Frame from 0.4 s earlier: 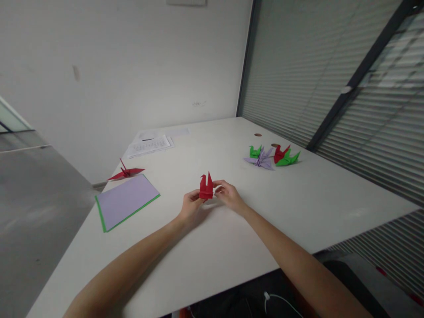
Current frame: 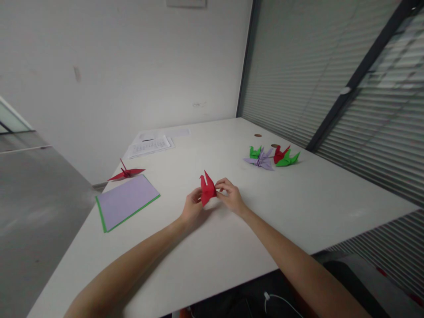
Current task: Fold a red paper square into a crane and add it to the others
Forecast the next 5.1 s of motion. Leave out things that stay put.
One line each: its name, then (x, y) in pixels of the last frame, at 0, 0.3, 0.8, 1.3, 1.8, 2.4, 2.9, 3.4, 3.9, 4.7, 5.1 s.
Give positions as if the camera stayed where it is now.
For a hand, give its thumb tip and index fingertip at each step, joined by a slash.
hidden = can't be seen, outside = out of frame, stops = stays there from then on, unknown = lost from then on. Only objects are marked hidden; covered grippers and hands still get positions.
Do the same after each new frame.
red paper crane: (208, 190) (207, 192) (214, 194) (215, 195) (214, 194) (215, 197) stops
left hand: (210, 196)/(208, 191) (205, 190)/(211, 197) (214, 199)/(217, 202) (216, 201)/(218, 207) (215, 199)/(218, 204) (218, 203)/(220, 203) (217, 202)/(220, 205) (216, 202)/(219, 205) (218, 202)/(219, 207) stops

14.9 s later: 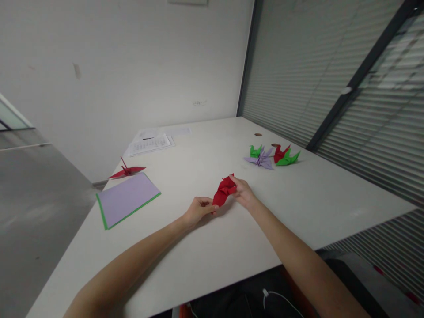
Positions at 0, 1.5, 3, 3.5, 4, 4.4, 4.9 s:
red paper crane: (225, 190) (279, 166) stops
left hand: (220, 206)/(218, 210) (211, 196)/(214, 199) (199, 212)/(193, 219) (200, 229)/(205, 204) (200, 228)/(204, 206) (190, 223)/(187, 229) (194, 227)/(196, 224)

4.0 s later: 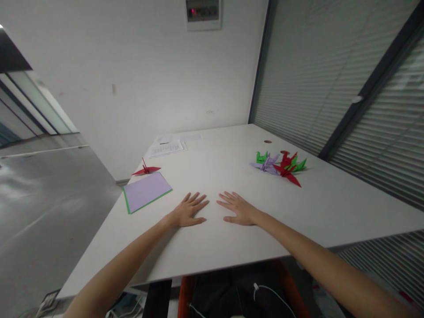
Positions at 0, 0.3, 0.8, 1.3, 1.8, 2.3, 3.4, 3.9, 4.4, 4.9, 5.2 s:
black smartphone: hidden hidden hidden outside outside (285, 307) (251, 261) (251, 267) (249, 262) stops
left hand: (204, 221)/(209, 202) (196, 215)/(193, 220) (199, 219)/(201, 217) (200, 218)/(201, 218) (237, 250)/(241, 251) (256, 252)/(264, 273) (237, 218)/(245, 217) (237, 219)/(245, 219) (233, 216)/(241, 215) stops
right hand: (224, 219)/(217, 202) (270, 256)/(276, 267) outside outside outside (291, 285)/(263, 299) (262, 272)/(250, 250) (253, 310)/(246, 256) (255, 289)/(244, 258) (251, 298)/(242, 259) (252, 299)/(242, 259)

